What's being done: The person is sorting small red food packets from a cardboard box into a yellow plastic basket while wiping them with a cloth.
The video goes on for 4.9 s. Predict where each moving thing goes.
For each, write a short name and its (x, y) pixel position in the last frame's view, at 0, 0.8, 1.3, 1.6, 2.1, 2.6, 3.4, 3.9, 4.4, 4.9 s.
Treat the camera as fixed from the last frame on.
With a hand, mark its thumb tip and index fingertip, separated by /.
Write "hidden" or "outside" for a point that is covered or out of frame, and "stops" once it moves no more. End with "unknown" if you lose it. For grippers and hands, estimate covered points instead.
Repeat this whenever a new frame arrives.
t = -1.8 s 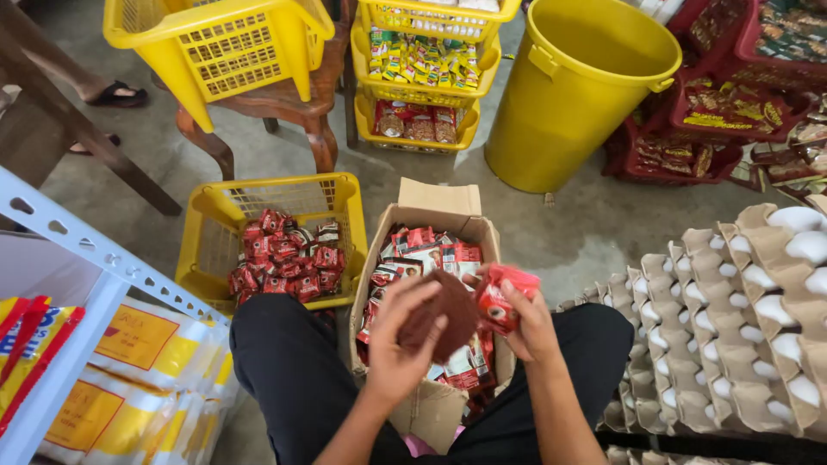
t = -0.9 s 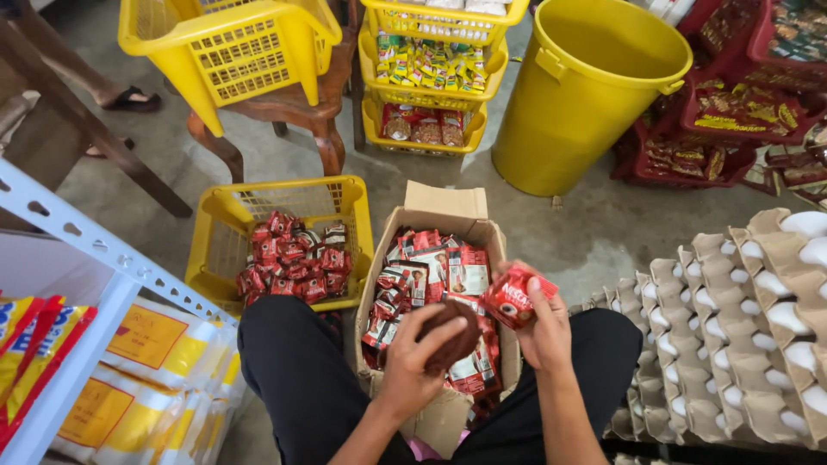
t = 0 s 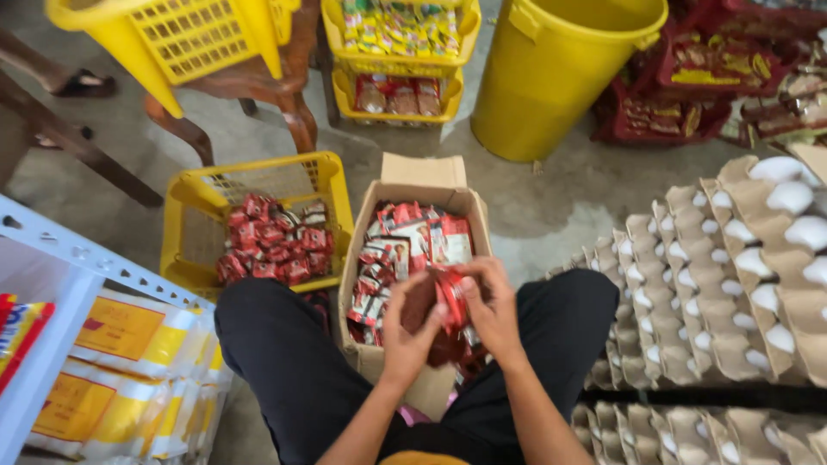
dark reddish-brown cloth: (426, 316) (443, 278) (453, 292) (427, 291) (421, 291) (428, 310) (444, 286) (420, 306) (435, 318) (423, 327)
red Nescafe packet: (451, 297) (469, 299) (470, 293) (471, 289) (462, 286) (459, 266) (463, 278) (465, 285) (456, 274) (459, 303)
left hand: (443, 308)/(426, 278) (448, 290)/(442, 250) (462, 315)/(476, 286) (428, 306)/(429, 269) (430, 308)/(426, 269) (440, 330)/(439, 300) (448, 310)/(469, 288) (423, 308)/(418, 275) (438, 345)/(446, 299) (432, 317)/(422, 290)
right hand: (464, 280)/(461, 271) (480, 288)/(456, 273) (475, 285)/(457, 269) (483, 276)/(455, 258) (469, 275)/(448, 270) (484, 259)/(445, 253) (454, 293)/(454, 271) (481, 268)/(457, 263) (471, 271)/(455, 266) (465, 281)/(461, 276)

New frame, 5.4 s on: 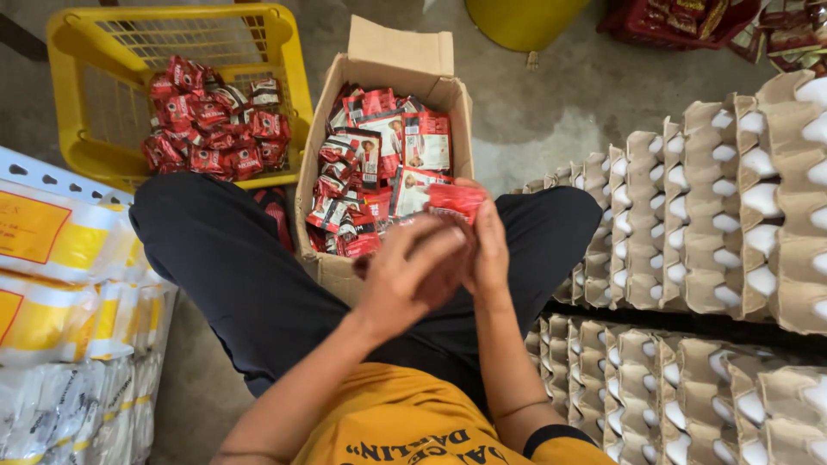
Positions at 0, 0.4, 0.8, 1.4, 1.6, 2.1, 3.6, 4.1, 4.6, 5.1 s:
dark reddish-brown cloth: (437, 261) (435, 255) (425, 236) (418, 226) (412, 236) (404, 241) (434, 257) (430, 283) (432, 283) (430, 275)
red Nescafe packet: (456, 207) (445, 206) (454, 205) (469, 203) (473, 200) (451, 189) (453, 211) (491, 203) (487, 221) (487, 227)
left hand: (447, 276)/(457, 235) (441, 270)/(455, 237) (448, 252)/(437, 209) (429, 235)/(406, 194) (420, 224)/(399, 195) (428, 255)/(411, 212) (451, 272)/(446, 234) (439, 283)/(435, 256) (440, 283)/(432, 251) (439, 269)/(432, 243)
right hand: (488, 203)/(459, 183) (478, 209)/(448, 181) (466, 248)/(438, 200) (488, 208)/(463, 175) (485, 209)/(458, 176) (476, 191)/(439, 157) (471, 214)/(453, 194) (541, 186)/(494, 165) (507, 206)/(492, 196) (510, 199)/(494, 201)

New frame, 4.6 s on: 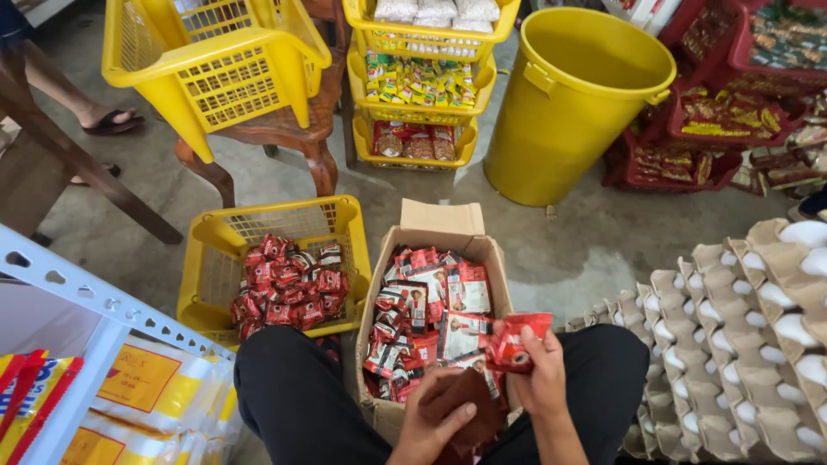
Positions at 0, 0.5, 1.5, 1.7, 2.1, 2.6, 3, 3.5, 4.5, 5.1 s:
dark reddish-brown cloth: (465, 409) (462, 401) (473, 417) (476, 410) (479, 420) (464, 451) (456, 428) (449, 402) (477, 436) (490, 434)
red Nescafe packet: (517, 341) (517, 347) (284, 304) (255, 319) stops
red Nescafe packet: hidden hidden hidden hidden hidden (406, 351) (470, 332) (452, 342) (487, 384) (499, 375)
left hand: (473, 409)/(463, 376) (471, 394)/(463, 368) (481, 398)/(470, 382) (485, 402)/(472, 380) (492, 430)/(481, 390) (476, 453)/(474, 431) (463, 432)/(469, 402) (455, 372)/(437, 331) (478, 409)/(469, 393) (486, 403)/(475, 375)
right hand: (528, 330)/(513, 321) (529, 323)/(515, 325) (470, 236)/(452, 223) (479, 268)/(470, 260) (410, 352)/(410, 331) (412, 347)/(407, 337) (484, 321)/(475, 315) (467, 337)/(462, 328) (504, 373)/(471, 359) (498, 379)/(487, 341)

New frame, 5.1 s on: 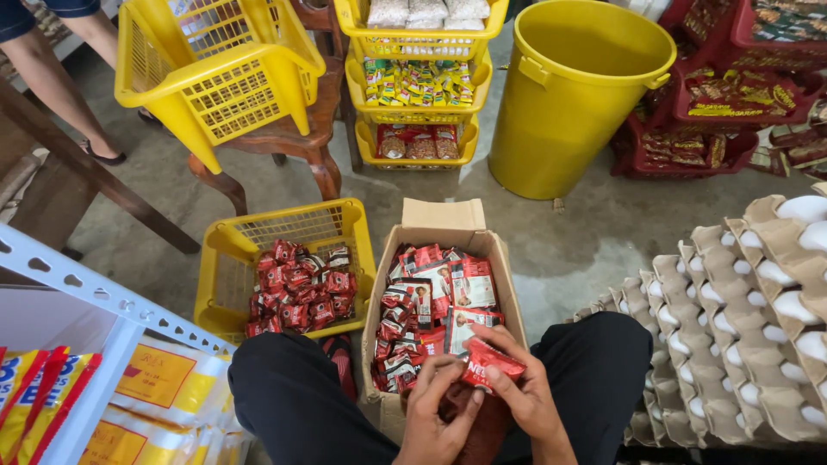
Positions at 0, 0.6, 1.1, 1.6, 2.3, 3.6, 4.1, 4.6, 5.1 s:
dark reddish-brown cloth: (481, 424) (474, 382) (467, 393) (472, 395) (440, 389) (444, 398) (442, 406) (447, 387) (464, 391)
red Nescafe packet: (488, 366) (485, 331) (474, 340) (489, 338) hidden (440, 343) (442, 357) (496, 350) (490, 341)
left hand: (477, 394)/(465, 367) (467, 390)/(456, 349) (476, 396)/(478, 365) (476, 395)/(468, 369) (459, 382)/(431, 357) (473, 392)/(443, 361) (465, 389)/(428, 369) (468, 391)/(438, 351) (482, 405)/(470, 355)
right hand: (487, 370)/(478, 333) (513, 340)/(490, 311) (506, 351)/(479, 309) (535, 346)/(498, 305) (478, 387)/(453, 342) (485, 368)/(443, 327) (489, 366)/(445, 336) (495, 340)/(473, 333) (500, 335)/(491, 333)

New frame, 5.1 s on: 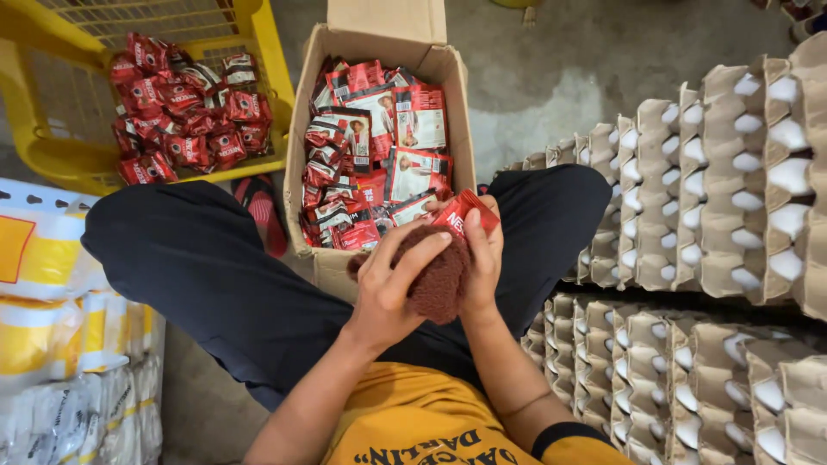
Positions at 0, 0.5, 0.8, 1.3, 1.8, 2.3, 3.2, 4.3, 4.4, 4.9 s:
dark reddish-brown cloth: (433, 273) (426, 291) (416, 263) (417, 293) (437, 339) (425, 296) (391, 209) (442, 218) (437, 224) (459, 199)
red Nescafe packet: (463, 217) (463, 221) (456, 234) (465, 257) (464, 272) (413, 206) (494, 178) (450, 172) (455, 170) (478, 151)
left hand: (450, 285)/(446, 236) (448, 303)/(441, 251) (428, 273)/(423, 217) (426, 265)/(425, 234) (462, 305)/(448, 296) (415, 236)/(404, 246) (264, 246)/(329, 188) (461, 235)/(448, 194) (432, 241)/(446, 205) (454, 226)/(467, 185)
right hand: (476, 211)/(465, 207) (487, 192)/(476, 193) (476, 201)/(458, 213) (479, 214)/(476, 216) (476, 221)/(464, 226) (418, 245)/(436, 201) (534, 178)/(497, 174) (465, 189)/(437, 159) (491, 168)/(462, 140) (501, 158)/(465, 140)

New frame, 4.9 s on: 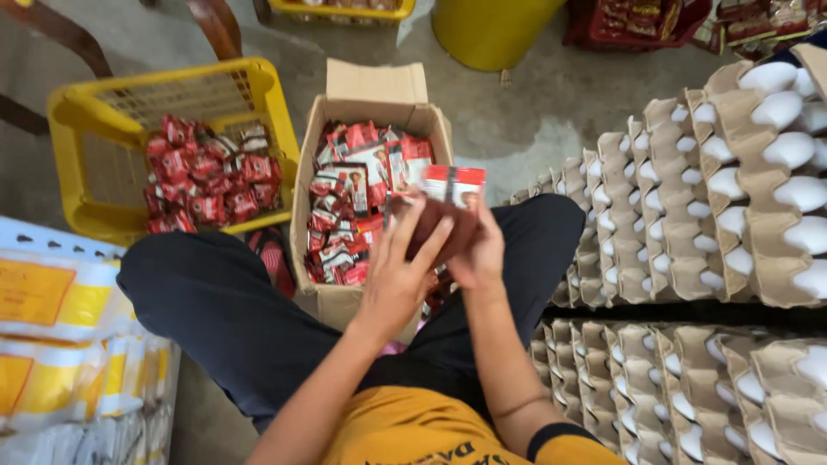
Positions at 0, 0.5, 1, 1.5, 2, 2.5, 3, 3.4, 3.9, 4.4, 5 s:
dark reddish-brown cloth: (437, 232) (384, 225) (364, 252) (417, 247) (360, 226) (400, 247) (382, 250) (407, 258) (409, 258) (400, 224) (393, 230)
red Nescafe packet: (454, 190) (434, 210) (462, 193) (454, 201) (445, 220) (437, 260) (421, 249) (446, 204) (441, 206) (433, 221) (436, 230)
left hand: (436, 258)/(442, 219) (387, 237)/(381, 199) (361, 240)/(345, 209) (400, 279)/(422, 239) (350, 240)/(317, 213) (430, 286)/(402, 234) (401, 257)/(373, 225) (409, 293)/(416, 245) (404, 290)/(422, 251) (389, 257)/(415, 206) (386, 252)/(417, 208)
right hand: (475, 194)/(441, 181) (450, 225)/(427, 205) (484, 191)/(449, 178) (477, 188)/(453, 183) (456, 201)/(430, 194) (442, 213)/(414, 205) (422, 239)/(422, 228) (480, 195)/(451, 182) (473, 197)/(448, 177) (431, 220)/(415, 195) (447, 217)/(432, 200)

